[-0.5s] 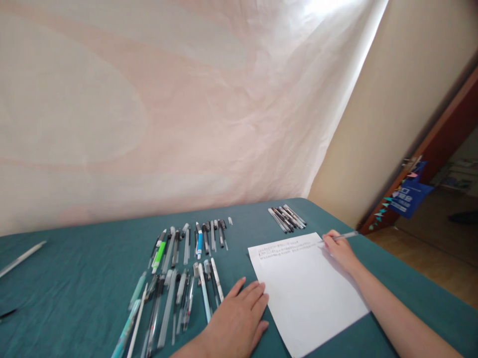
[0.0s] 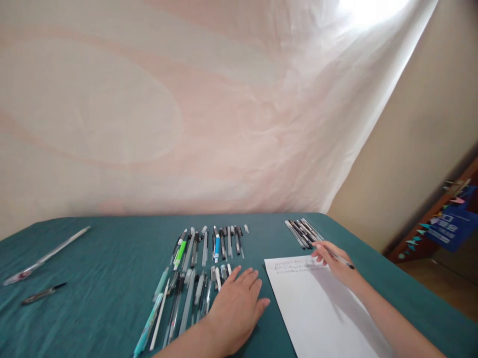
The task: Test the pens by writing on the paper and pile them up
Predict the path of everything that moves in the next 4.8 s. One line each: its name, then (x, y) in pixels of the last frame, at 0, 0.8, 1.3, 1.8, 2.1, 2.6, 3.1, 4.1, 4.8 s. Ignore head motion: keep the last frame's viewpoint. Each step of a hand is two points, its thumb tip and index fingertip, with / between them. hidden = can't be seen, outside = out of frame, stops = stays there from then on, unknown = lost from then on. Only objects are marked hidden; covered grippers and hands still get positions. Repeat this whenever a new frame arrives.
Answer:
translucent gray pen: (337, 258) (252, 234) (253, 282) (262, 295) (260, 297) (257, 293) (256, 295) (257, 295) (238, 265)
translucent pen cap: (246, 229) (245, 246) (243, 262) (234, 259) (235, 258) (238, 262) (239, 264) (238, 262) (217, 251)
left hand: (269, 300)/(268, 286) (250, 291)/(254, 280) (245, 268)/(245, 262) (236, 253)/(231, 252) (234, 253)/(232, 253) (237, 255)/(234, 255) (238, 256)/(237, 256) (244, 264)/(237, 257) (220, 248)/(212, 246)
right hand: (319, 247)/(313, 246) (250, 237)/(247, 227) (249, 276)/(243, 264) (250, 293)/(241, 269) (251, 288)/(245, 283) (249, 284)/(242, 281) (248, 285)/(237, 277) (248, 286)/(238, 277) (253, 276)/(245, 269)

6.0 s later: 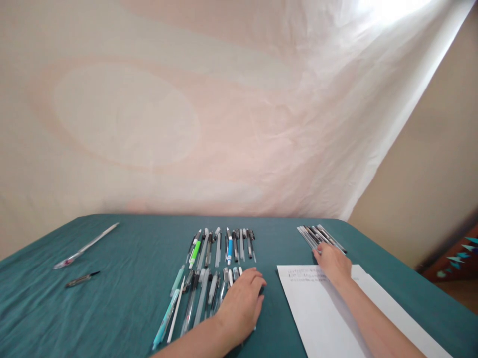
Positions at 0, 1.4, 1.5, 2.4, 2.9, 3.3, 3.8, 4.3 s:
clear pen with black grip: (253, 246) (253, 246) (254, 249) (251, 269) (246, 267) (246, 266) (249, 268) (246, 266)
thin pen refill: hidden hidden hidden hidden (211, 229) (214, 230) (240, 251) (245, 262)
left hand: (260, 298)/(270, 288) (258, 296)/(268, 287) (258, 297)/(268, 287) (234, 244)/(236, 247) (213, 230)/(214, 232) (217, 231)/(219, 232) (241, 245)/(241, 246) (244, 251)/(247, 250)
right hand: (317, 250)/(319, 252) (258, 255)/(257, 249) (260, 258)/(258, 254) (251, 269)/(252, 268) (248, 276)/(249, 276) (248, 276)/(248, 275) (250, 273)/(248, 272) (255, 256)/(253, 265)

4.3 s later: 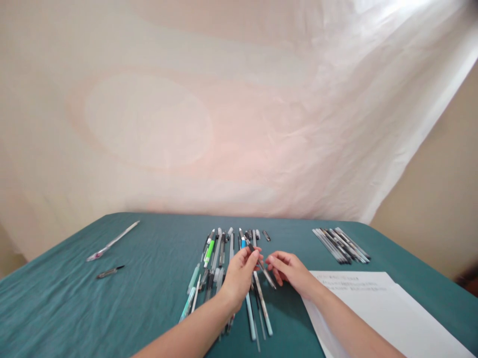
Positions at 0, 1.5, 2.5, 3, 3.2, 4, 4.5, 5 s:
clear pen with black grip: (264, 268) (270, 283) stops
thin pen refill: (261, 264) (270, 277) stops
small silver pen tip cone: (264, 234) (271, 240) (269, 249) stops
left hand: (260, 253)/(262, 251) (272, 267)/(276, 263) (272, 270)/(276, 278) (271, 269)/(274, 279) (270, 268)/(275, 277) (272, 269)/(277, 275) (272, 269)/(277, 273) (274, 269)/(279, 270)
right hand: (270, 258)/(268, 267) (276, 242)/(272, 242) (271, 253)/(266, 247) (269, 254)/(266, 256) stops

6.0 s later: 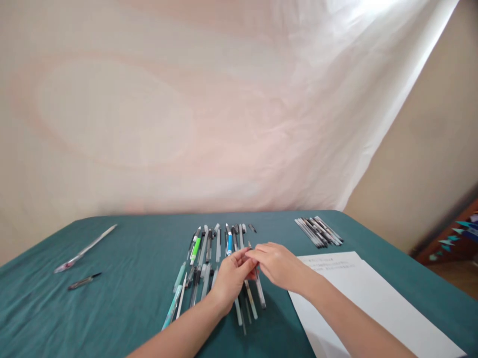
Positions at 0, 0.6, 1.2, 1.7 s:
clear pen with black grip: (258, 282) (308, 257) (321, 266) (321, 264)
thin pen refill: (258, 280) (308, 257) (320, 266) (320, 264)
small silver pen tip cone: (268, 251) (293, 262) (293, 262) (295, 271)
left hand: (257, 257)/(256, 252) (310, 333)/(308, 305) (318, 337)/(304, 296) (317, 337)/(304, 297)
right hand: (259, 262)/(248, 259) (297, 261)/(292, 261) (303, 264)/(300, 263) (301, 266)/(302, 271)

